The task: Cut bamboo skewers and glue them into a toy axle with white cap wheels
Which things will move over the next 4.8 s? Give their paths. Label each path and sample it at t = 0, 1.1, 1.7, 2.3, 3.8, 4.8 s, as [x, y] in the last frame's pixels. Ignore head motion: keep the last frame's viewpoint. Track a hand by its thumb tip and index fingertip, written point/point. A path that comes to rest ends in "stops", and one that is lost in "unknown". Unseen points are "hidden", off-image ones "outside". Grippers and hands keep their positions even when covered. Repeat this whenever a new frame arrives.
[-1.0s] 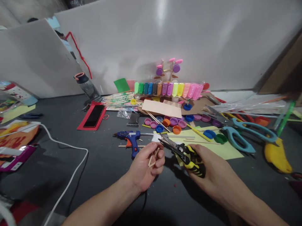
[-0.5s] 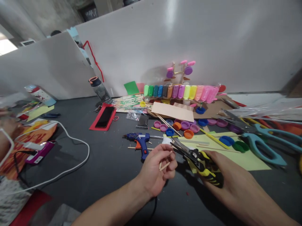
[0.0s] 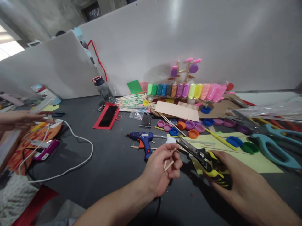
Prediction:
yellow and black shears: [204, 160] [206, 178] [204, 177] [204, 176] [206, 180] [207, 182]
short bamboo skewer piece: [168, 166] [176, 178] [174, 178] hidden hidden [173, 165]
left hand: [178, 153]/[176, 147] [188, 163]/[178, 164] [183, 160]/[176, 163] [182, 159]/[176, 161] [189, 162]/[179, 162] [190, 165]/[178, 165]
right hand: [207, 170]/[204, 156] [219, 191]/[207, 166] [218, 189]/[206, 164] [221, 187]/[209, 165] [221, 197]/[208, 176] [228, 200]/[213, 182]

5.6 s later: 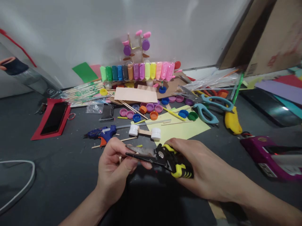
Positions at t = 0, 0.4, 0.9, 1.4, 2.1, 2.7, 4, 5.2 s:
yellow and black shears: [164, 158] [168, 152] [164, 158] [165, 155] [166, 158] [164, 158] [183, 128] [219, 161]
short bamboo skewer piece: hidden [136, 153] [135, 153] [135, 153] [134, 156] hidden [126, 160] hidden
left hand: [138, 154]/[128, 156] [139, 152]/[130, 156] [136, 153]/[128, 156] [136, 151]/[130, 154] [137, 153]/[129, 157] [135, 149]/[129, 155] [134, 131]/[128, 148] [156, 155]/[152, 159]
right hand: [178, 168]/[165, 153] [176, 163]/[168, 151] [178, 168]/[167, 154] [175, 164]/[165, 151] [178, 164]/[169, 154] [178, 166]/[168, 156] [183, 135]/[190, 129] [143, 172]/[143, 158]

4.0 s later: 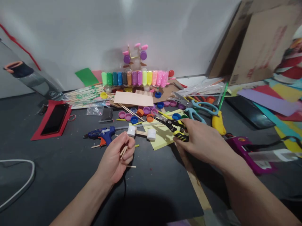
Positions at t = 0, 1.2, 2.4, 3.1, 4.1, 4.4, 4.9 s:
yellow and black shears: [174, 127] [187, 139] stops
short bamboo skewer piece: [124, 151] hidden [138, 151] hidden [145, 166] [144, 165] [139, 158]
short bamboo skewer piece: [125, 154] hidden [143, 150] [154, 142] [141, 150] [138, 153] [140, 157]
left hand: [132, 130]/[127, 145] [151, 150]/[148, 155] [137, 140]/[144, 135] [139, 166]/[150, 161] [141, 166]/[138, 147] [142, 164]/[138, 152] [144, 164]/[144, 147]
right hand: [175, 135]/[182, 130] [140, 166]/[140, 154] [146, 154]/[147, 158] [162, 144]/[164, 149] [144, 152]/[149, 158] [139, 158]/[146, 163] [138, 162]/[145, 168]

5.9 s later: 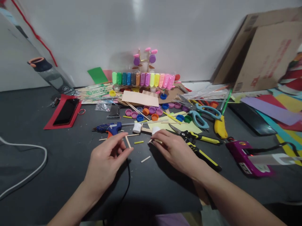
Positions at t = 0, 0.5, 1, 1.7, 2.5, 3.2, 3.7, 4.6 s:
blue hot glue gun: [110, 129] [109, 130] [108, 111] [170, 104] [160, 125] [155, 118] [154, 124] [155, 132]
short bamboo skewer piece: [128, 142] [100, 139] [105, 136] [115, 130] [117, 135] [116, 132] [117, 133] [119, 136]
left hand: [130, 146]/[129, 135] [102, 142]/[97, 131] unknown
right hand: [154, 142]/[150, 144] [110, 141]/[118, 134] [110, 121]/[114, 123] [172, 112]/[171, 120] [165, 141]/[162, 133] [159, 128]/[156, 134] [163, 127]/[149, 136] [164, 141]/[150, 146]

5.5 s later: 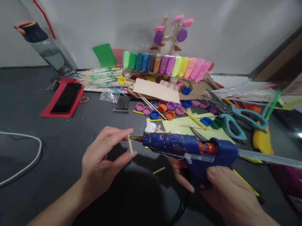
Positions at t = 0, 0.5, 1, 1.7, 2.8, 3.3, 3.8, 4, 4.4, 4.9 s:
blue hot glue gun: [193, 151] [193, 151] [192, 151] [190, 152] [188, 153] [187, 154] [187, 154] [187, 154] [191, 149] [182, 132]
short bamboo skewer piece: [130, 144] [130, 143] [129, 143] [128, 142] [126, 140] [124, 140] [124, 139] [124, 140] [124, 139] [127, 138]
left hand: [131, 147]/[134, 130] [131, 146]/[134, 130] [131, 146]/[134, 129] [130, 144]/[133, 127] [131, 142]/[130, 125] [129, 142]/[128, 126] stops
right hand: [203, 162]/[178, 169] [202, 163]/[180, 169] [201, 164]/[177, 172] [200, 164]/[175, 174] [199, 164]/[184, 187] [198, 163]/[185, 186] [198, 161]/[196, 193] [197, 161]/[193, 193] [202, 159]/[173, 166] [199, 134]/[168, 155]

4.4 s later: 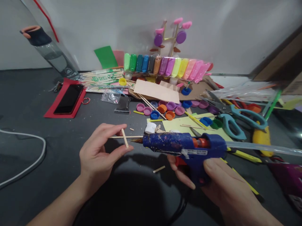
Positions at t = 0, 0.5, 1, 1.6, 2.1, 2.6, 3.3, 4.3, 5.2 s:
blue hot glue gun: [190, 148] [180, 131] [128, 113] [101, 121] [102, 124] stops
short bamboo skewer piece: [125, 138] [128, 137] [27, 139] [54, 131] [117, 149] [146, 160] [152, 164] stops
short bamboo skewer piece: [159, 169] [159, 169] [159, 169] [158, 170] [157, 171] [157, 155] [154, 162] stops
left hand: [131, 141]/[128, 126] [131, 142]/[128, 127] [64, 134]/[14, 118] [80, 130]/[40, 115] [123, 149]/[117, 133] [146, 161]/[149, 148] [154, 168]/[151, 151] [152, 166]/[153, 152] [154, 168]/[152, 156]
right hand: [199, 157]/[172, 164] [196, 133]/[167, 153] [123, 114]/[127, 130] [90, 132]/[99, 133] [161, 164]/[163, 169] [158, 163]/[161, 167] [155, 170]/[159, 167] [151, 168]/[159, 167] [152, 169]/[159, 169]

